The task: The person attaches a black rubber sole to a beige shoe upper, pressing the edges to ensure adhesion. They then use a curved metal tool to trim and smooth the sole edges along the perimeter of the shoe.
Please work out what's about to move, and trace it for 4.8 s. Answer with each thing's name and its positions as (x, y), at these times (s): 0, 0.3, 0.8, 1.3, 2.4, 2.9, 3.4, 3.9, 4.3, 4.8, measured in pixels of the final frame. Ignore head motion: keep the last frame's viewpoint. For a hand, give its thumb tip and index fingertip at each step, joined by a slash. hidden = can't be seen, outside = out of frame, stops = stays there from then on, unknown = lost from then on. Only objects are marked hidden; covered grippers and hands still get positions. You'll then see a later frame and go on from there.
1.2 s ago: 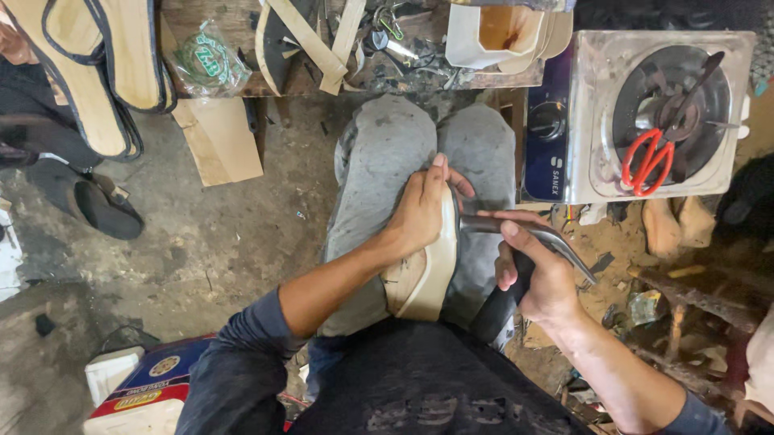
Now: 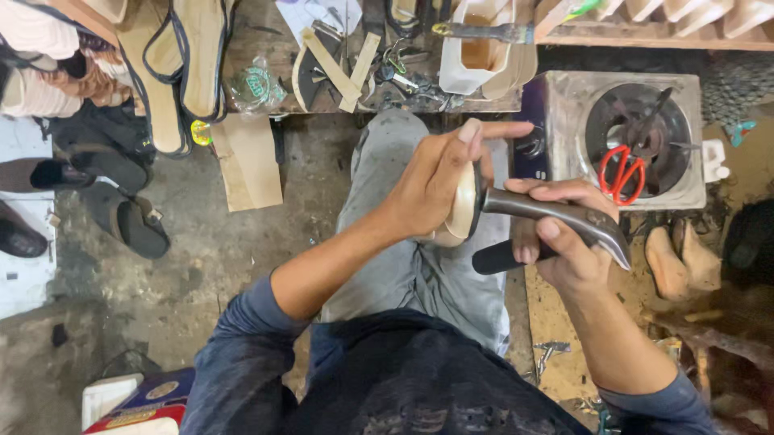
beige shoe on wooden last with black sole: (457, 205) (475, 206) (450, 206) (444, 215) (429, 219) (438, 215) stops
curved metal cobbler's hammer with black handle: (554, 215) (556, 262) (578, 302) (569, 300) (533, 303) (534, 324) (533, 314) (541, 301) (531, 293) (536, 266)
left hand: (463, 138)/(512, 138) (504, 120)/(548, 131) (508, 161)/(533, 189) (505, 182)/(528, 213) (435, 217)/(400, 183) (446, 228)/(436, 219) (452, 236)/(430, 215) (456, 241)/(429, 215) (453, 243)/(428, 214) (454, 247)/(429, 220)
right hand: (544, 225)/(536, 197) (545, 264)/(549, 235) (529, 285)/(533, 265) (532, 292)/(531, 271) (497, 308)/(495, 284) (512, 320)/(507, 298) (506, 309)/(502, 293) (508, 296)/(508, 281) (501, 279)/(501, 269) (503, 255)/(503, 247)

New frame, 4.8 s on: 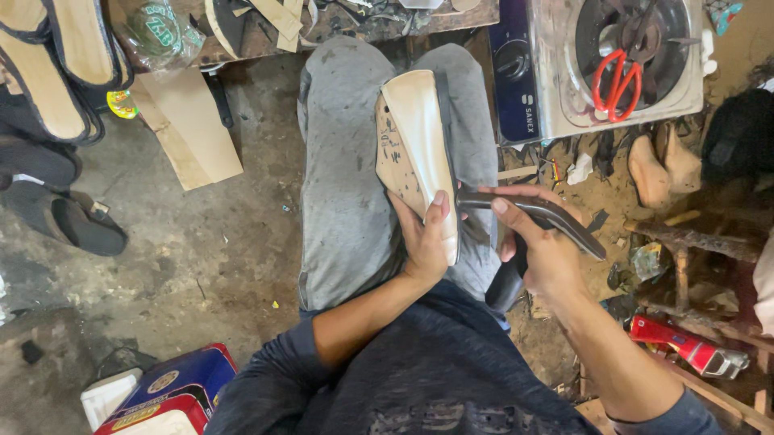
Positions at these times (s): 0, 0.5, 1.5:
beige shoe on wooden last with black sole: (416, 157) (416, 160) (411, 213)
curved metal cobbler's hammer with black handle: (532, 209) (523, 163) (507, 195)
left hand: (440, 198)/(407, 171) (441, 203)/(401, 166) (420, 153)/(419, 140)
right hand: (495, 202)/(494, 191) (484, 158)/(487, 151) (498, 193)/(483, 180)

